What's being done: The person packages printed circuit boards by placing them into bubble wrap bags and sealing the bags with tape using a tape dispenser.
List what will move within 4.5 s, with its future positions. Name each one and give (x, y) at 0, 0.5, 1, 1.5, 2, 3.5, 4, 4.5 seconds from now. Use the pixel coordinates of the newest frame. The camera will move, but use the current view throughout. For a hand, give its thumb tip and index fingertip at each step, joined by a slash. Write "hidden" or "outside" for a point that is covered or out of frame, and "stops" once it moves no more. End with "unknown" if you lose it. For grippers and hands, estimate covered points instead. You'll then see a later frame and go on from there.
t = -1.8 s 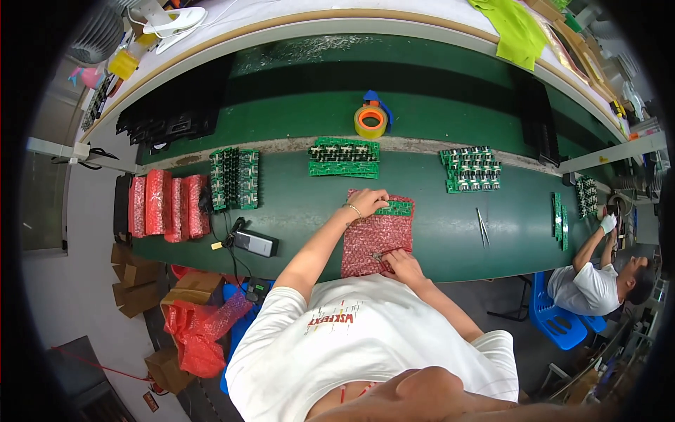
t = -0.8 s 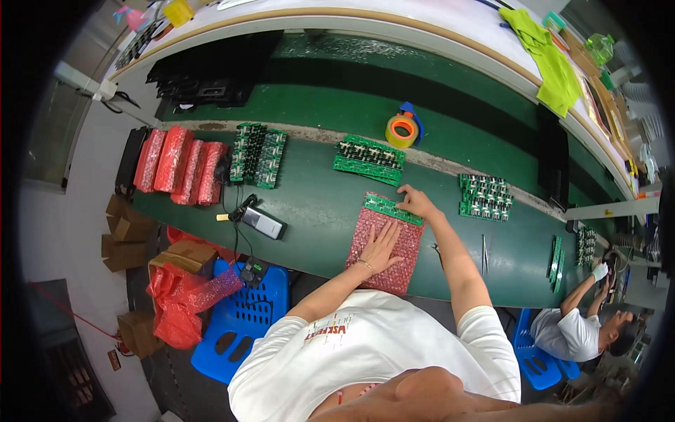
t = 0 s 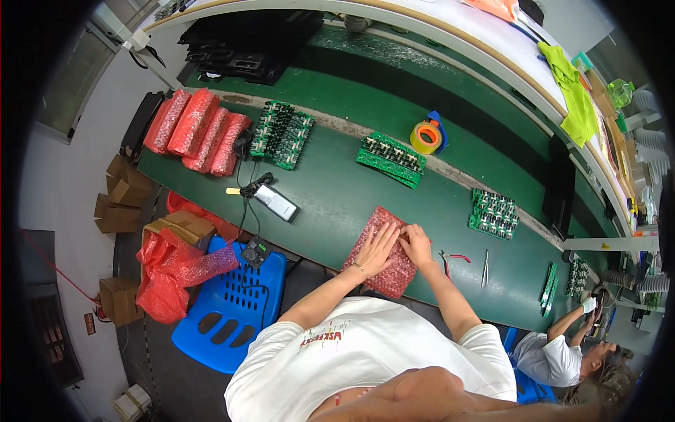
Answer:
green circuit board: (392, 156) (389, 154) (395, 157) (398, 224) (395, 230) hidden hidden hidden
green circuit board: hidden hidden hidden hidden hidden (388, 182) (390, 231) (389, 240)
left hand: (394, 260)/(397, 230) (394, 260)/(397, 234) (393, 260)/(394, 234) (391, 261)/(393, 235) (397, 262)/(399, 236) (381, 259)/(389, 239) (382, 262)/(389, 242) (384, 268)/(387, 245)
right hand: (401, 238)/(403, 231) (400, 160)/(401, 150) (411, 167)/(413, 162) (420, 226)/(419, 222) (414, 236)/(413, 231) (397, 204)/(402, 189) (401, 248)/(405, 229) (399, 247)/(396, 235)

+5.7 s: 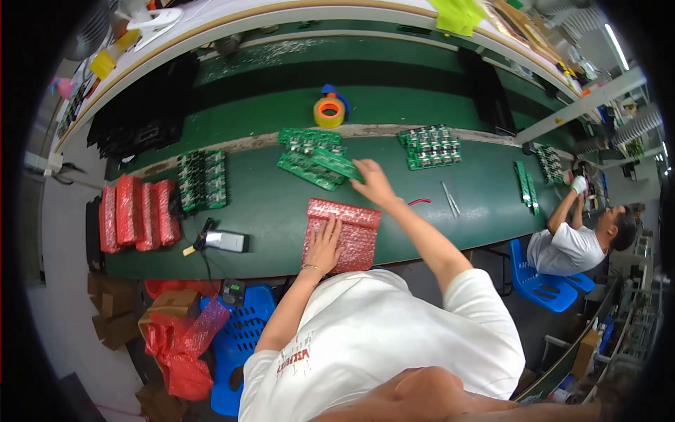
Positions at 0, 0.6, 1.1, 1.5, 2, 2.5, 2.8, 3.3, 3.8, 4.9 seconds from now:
green circuit board: (336, 164) (340, 212) (338, 217) hidden hidden hidden hidden hidden hidden hidden
green circuit board: hidden (315, 166) (315, 166) (315, 166) (315, 167) (341, 215) (343, 216) (333, 208) hidden hidden
green circuit board: hidden hidden hidden hidden hidden (311, 171) (311, 171) (311, 171) (310, 172) (340, 223)
right hand: (353, 184)/(351, 164) (360, 223)/(356, 205) (356, 221)/(353, 206) (352, 229)/(349, 219) (334, 185)/(335, 167) (361, 229)/(354, 207) (359, 226)/(352, 209) (350, 213)/(344, 194) (328, 197)/(326, 181) (347, 214)/(345, 205)

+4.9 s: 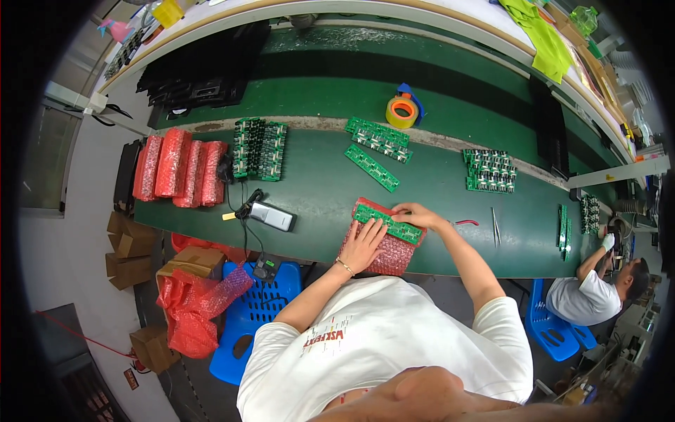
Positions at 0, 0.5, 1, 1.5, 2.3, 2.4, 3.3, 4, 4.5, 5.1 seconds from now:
red bubble wrap bag: (385, 242) (390, 224) (382, 236) (387, 230) (387, 242) (387, 236) (387, 228) (395, 225) (394, 228) (393, 233)
green circuit board: (387, 224) (383, 199) hidden hidden hidden hidden hidden hidden hidden hidden
green circuit board: (372, 168) (372, 168) (372, 168) (378, 168) (386, 230) (387, 226) hidden hidden hidden hidden
green circuit board: (381, 145) (381, 145) (381, 145) (381, 145) (381, 145) (381, 145) (381, 145) (380, 142) (394, 148) (385, 200)
left hand: (382, 251)/(385, 228) (385, 233)/(386, 211) (375, 238)/(375, 214) (375, 233)/(378, 210) (378, 245)/(382, 229) (377, 247)/(382, 230) (364, 207)/(352, 197) (387, 244)/(378, 220) (367, 277)/(374, 256) (399, 236)/(392, 208)
right hand: (396, 217)/(395, 207) (395, 207)/(391, 189) (384, 216)/(381, 207) (395, 185)/(394, 164) (395, 227)/(388, 209) (393, 224)/(386, 201) (392, 233)/(388, 221) (389, 152)/(391, 137) (406, 163)/(405, 154) (402, 209)/(400, 198)

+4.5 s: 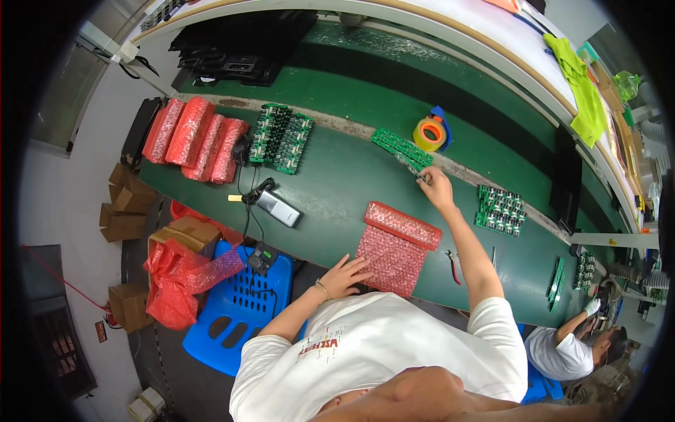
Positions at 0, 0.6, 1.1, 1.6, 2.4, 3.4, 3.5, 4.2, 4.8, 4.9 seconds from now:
green circuit board: (415, 169) (396, 220) (396, 223) (399, 239) (390, 226) hidden hidden hidden hidden hidden
green circuit board: (400, 152) (400, 152) (400, 152) (400, 152) (400, 152) (397, 149) (398, 149) (399, 232) (388, 228) (394, 214)
left hand: (359, 288)/(371, 270) (400, 257)/(400, 228) (398, 259)/(397, 230) (392, 277)/(394, 252) (379, 268)/(383, 246) (396, 262)/(398, 237) (395, 262)/(397, 238) (402, 265)/(404, 239) (386, 255)/(394, 238) (390, 244)/(399, 227)
right hand: (422, 186)/(424, 177) (409, 231)/(410, 220) (406, 231)/(407, 213) (400, 237)/(399, 206) (403, 227)/(406, 201) (414, 165)/(417, 149) (414, 167)/(417, 151) (413, 252)/(414, 228) (404, 233)/(403, 198) (411, 219)/(411, 185)

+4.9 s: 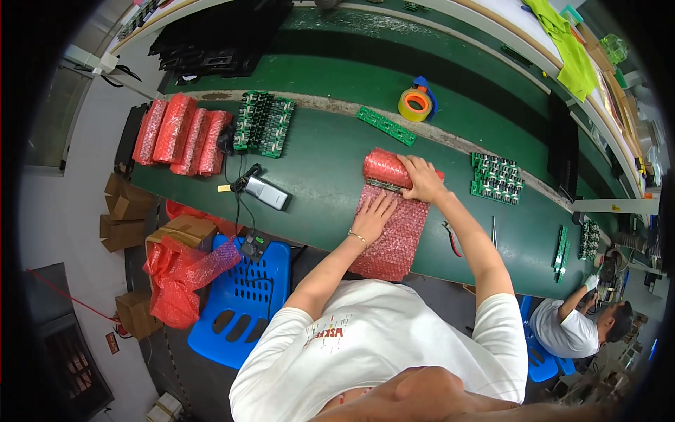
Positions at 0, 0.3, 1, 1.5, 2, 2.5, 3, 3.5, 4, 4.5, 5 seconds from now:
red bubble wrap bag: (394, 208) (392, 212) (392, 218) (385, 229) (393, 228) (403, 190) (394, 203) (380, 181) (383, 185) (386, 183) (389, 183)
blue and orange tape dispenser: (417, 101) (417, 101) (417, 101) (417, 101) (417, 101) (417, 101) (417, 101) (417, 101) (417, 101) (410, 127) (395, 158)
green circuit board: (386, 126) (386, 126) (382, 120) (401, 194) (408, 204) hidden hidden hidden hidden hidden hidden
left hand: (385, 218)/(392, 201) (377, 232)/(386, 214) (393, 229)/(395, 205) (352, 262)/(345, 262) (369, 241)/(358, 213) (379, 169)/(372, 166) (374, 185)/(370, 188) (361, 176)/(355, 170) (371, 181)/(362, 174) (376, 172)/(371, 164) (376, 173)/(379, 151)
right hand: (404, 191)/(400, 156) (400, 200)/(397, 173) (396, 136)/(399, 122) (419, 212)/(419, 191) (425, 214)/(427, 191) (422, 188)/(431, 179) (418, 195)/(418, 196) (402, 186)/(409, 185) (423, 132)/(427, 131) (426, 128)/(406, 111) (409, 151)/(389, 156)

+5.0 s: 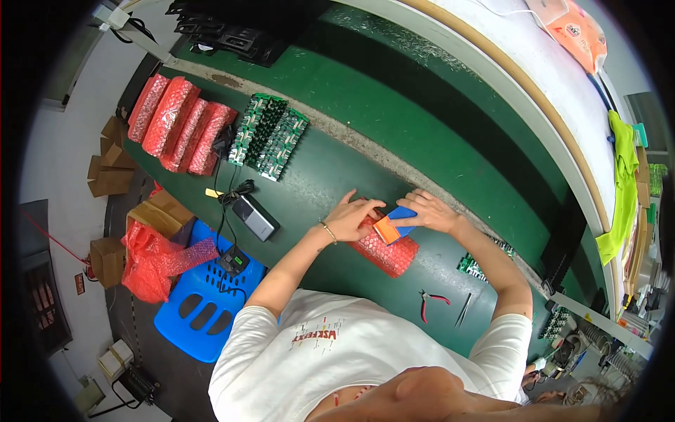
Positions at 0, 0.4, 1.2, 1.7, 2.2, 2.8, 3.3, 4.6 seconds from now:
red bubble wrap bag: (382, 244) (381, 238) (384, 234) (378, 237) (302, 248) (150, 184) (121, 152) (154, 148)
blue and orange tape dispenser: (397, 224) (406, 220) (439, 173) (443, 160) stops
left hand: (373, 227)/(383, 207) (376, 234)/(391, 207) (387, 239)/(400, 216) (371, 256)/(386, 218) (285, 270)/(287, 234) (153, 189)/(156, 189) (139, 150)/(129, 165) (161, 158)/(159, 162)
right hand: (413, 215)/(391, 219) (428, 205)/(404, 215) (441, 165)/(429, 156) (447, 194)/(458, 179) (317, 258)/(317, 235) (209, 242)/(209, 218) (296, 275)/(303, 265) (293, 268)/(298, 260)

